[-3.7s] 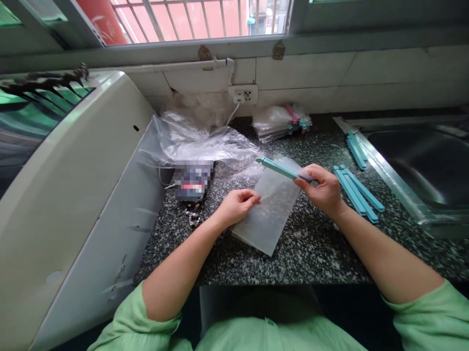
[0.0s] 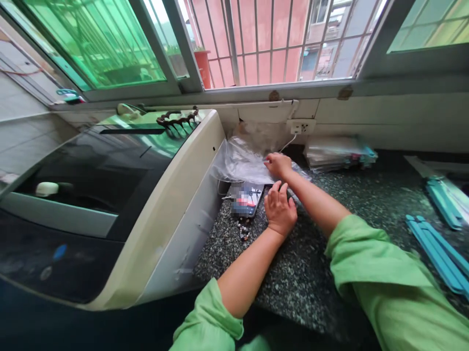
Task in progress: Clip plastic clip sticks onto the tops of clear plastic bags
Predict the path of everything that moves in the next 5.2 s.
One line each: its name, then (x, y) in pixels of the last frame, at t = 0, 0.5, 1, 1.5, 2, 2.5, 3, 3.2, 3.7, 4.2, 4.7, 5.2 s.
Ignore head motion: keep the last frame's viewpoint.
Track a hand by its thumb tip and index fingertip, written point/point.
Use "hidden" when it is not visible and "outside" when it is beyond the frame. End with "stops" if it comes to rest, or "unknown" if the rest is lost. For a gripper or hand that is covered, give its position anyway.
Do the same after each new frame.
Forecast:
clear plastic bag: (275, 172) (270, 169) (279, 176) (312, 195) (324, 211) (328, 219) (334, 225) (336, 239) (332, 282) (325, 277) (336, 268) (302, 266)
left hand: (290, 198)/(287, 185) (280, 195)/(273, 179) (288, 190)/(290, 178) (301, 203)/(301, 198) (320, 234)/(311, 232) (306, 204)/(299, 195) (318, 212)/(313, 210) (326, 264)/(333, 263) (314, 314)/(333, 327) (297, 298)/(301, 290) (315, 276)/(315, 267) unknown
right hand: (266, 162)/(267, 160) (266, 156)/(265, 157) (324, 189)/(320, 191) (359, 229)/(351, 228) (372, 221)/(367, 222) (366, 219)/(364, 223) (384, 248)/(383, 237) (385, 239)/(372, 229) (371, 257)/(357, 248) (362, 284)/(335, 261) (384, 242)/(376, 242) (330, 250)/(331, 252)

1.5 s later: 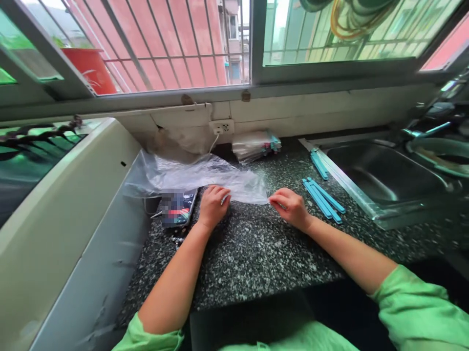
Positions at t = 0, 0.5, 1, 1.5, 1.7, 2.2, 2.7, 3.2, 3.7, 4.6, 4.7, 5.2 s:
clear plastic bag: (236, 185) (250, 196) (253, 201) (249, 204) (247, 215) (257, 252) (248, 251) (249, 239) (236, 251) (277, 283) (274, 283) (271, 265)
left hand: (230, 195)/(230, 190) (249, 216)/(243, 217) (235, 195)/(229, 189) (235, 198)/(234, 198) (243, 239)/(247, 237) (246, 288)/(260, 289) (226, 283)/(229, 274) (224, 255)/(225, 246) unknown
right hand: (271, 201)/(268, 203) (282, 192)/(280, 193) (275, 191)/(276, 195) (281, 208)/(280, 200) (281, 202)/(276, 198) (280, 219)/(273, 216) (282, 242)/(263, 234) (281, 204)/(279, 206) (254, 226)/(258, 228) (253, 235)/(251, 231) (252, 240)/(246, 238) (260, 223)/(262, 227)

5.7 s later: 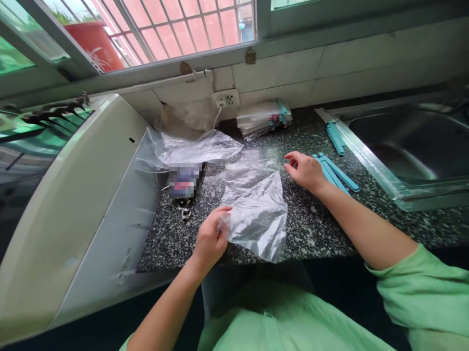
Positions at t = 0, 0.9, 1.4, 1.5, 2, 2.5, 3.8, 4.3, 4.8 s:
clear plastic bag: (255, 207) (246, 187) (250, 168) (250, 168) (244, 177) (239, 177) (246, 175) (243, 176) (249, 177)
left hand: (227, 222)/(232, 218) (226, 195)/(226, 199) (236, 190)/(235, 188) (236, 189)/(237, 188) (238, 189)/(233, 194) (227, 187)/(225, 193) (243, 201)/(242, 195) (239, 200)/(239, 197) (230, 199)/(236, 198)
right hand: (286, 166)/(283, 161) (276, 189)/(278, 195) (277, 161)/(283, 168) (278, 163)/(281, 168) (265, 166)/(273, 171) (266, 171)/(263, 166) (276, 178)/(278, 181) (271, 182)/(274, 186) (277, 184)/(268, 171)

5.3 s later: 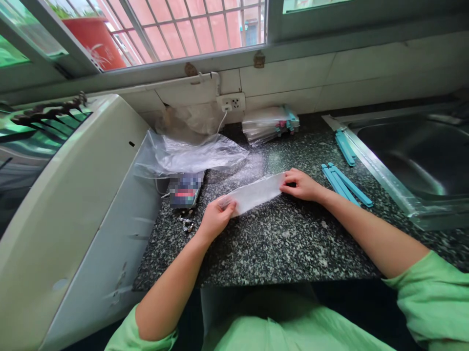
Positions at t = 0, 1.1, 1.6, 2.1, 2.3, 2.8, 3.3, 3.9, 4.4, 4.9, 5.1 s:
clear plastic bag: (254, 193) (258, 204) (258, 222) (265, 220) (266, 225) (261, 214) (263, 204) (266, 210) (264, 214) (256, 212) (255, 212)
teal clip stick: hidden hidden hidden hidden hidden hidden hidden hidden (346, 147) (339, 147) (319, 147)
left hand: (238, 203)/(238, 206) (248, 206)/(248, 199) (266, 187)/(263, 190) (259, 186)/(256, 181) (262, 190)/(262, 190) (250, 183)/(253, 183) (260, 190)/(258, 193) (268, 195)/(266, 198) (264, 193)/(259, 194) (261, 190)/(257, 195) (260, 190)/(254, 194)
right hand: (279, 187)/(284, 192) (280, 185)/(281, 188) (280, 190)/(282, 192) (268, 194)/(273, 199) (268, 198)/(274, 201) (264, 219)/(267, 220) (267, 212)/(270, 211) (276, 183)/(280, 185) (342, 157)/(351, 161) (344, 158)/(348, 159) (325, 157)/(329, 159)

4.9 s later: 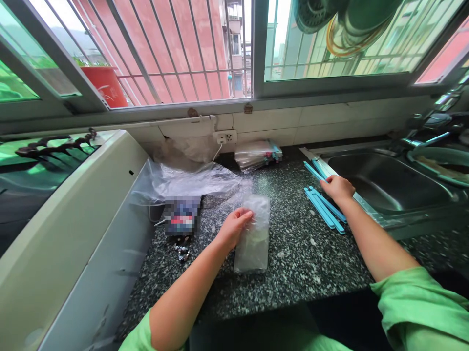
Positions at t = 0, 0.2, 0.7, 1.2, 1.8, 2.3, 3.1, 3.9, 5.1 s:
clear plastic bag: (253, 234) (253, 234) (246, 232) (246, 235) (255, 242) (254, 239) (258, 244) (255, 242) hidden
teal clip stick: (316, 174) (300, 174) (264, 196) (255, 208) (260, 214) (262, 211) (260, 213) (271, 209) (289, 200)
left hand: (257, 213)/(253, 217) (256, 212)/(250, 217) (251, 211)/(246, 216) (250, 212)/(248, 216) (258, 215)/(256, 221) (252, 211)/(252, 214) (245, 204)/(250, 215) (240, 201)/(245, 213) unknown
right hand: (320, 182)/(324, 183) (306, 182)/(309, 183) (276, 203)/(278, 203) (274, 214)/(275, 212) (273, 219)/(272, 216) (275, 216)/(273, 215) (275, 217)/(270, 214) (287, 208)/(280, 203) (295, 202)/(291, 198)

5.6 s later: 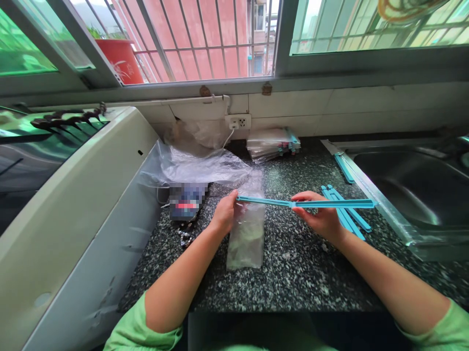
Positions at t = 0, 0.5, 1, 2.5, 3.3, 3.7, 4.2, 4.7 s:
clear plastic bag: (246, 232) (255, 234) (258, 234) stops
teal clip stick: (300, 203) (303, 202) (300, 204) (295, 205) (274, 202) (264, 203) (262, 205) (266, 206)
left hand: (240, 188)/(242, 198) (257, 205)/(256, 201) (264, 210)/(264, 207) (257, 201)/(256, 204) (259, 204)/(257, 209) (260, 204)/(259, 207) (262, 207)/(260, 208) (257, 201)/(251, 208)
right hand: (294, 207)/(294, 201) (295, 202)/(295, 199) (290, 205)/(291, 203) (292, 208)/(292, 206) (292, 212)/(289, 207) (286, 213)/(281, 208) (284, 214)/(279, 210) (282, 214)/(281, 213)

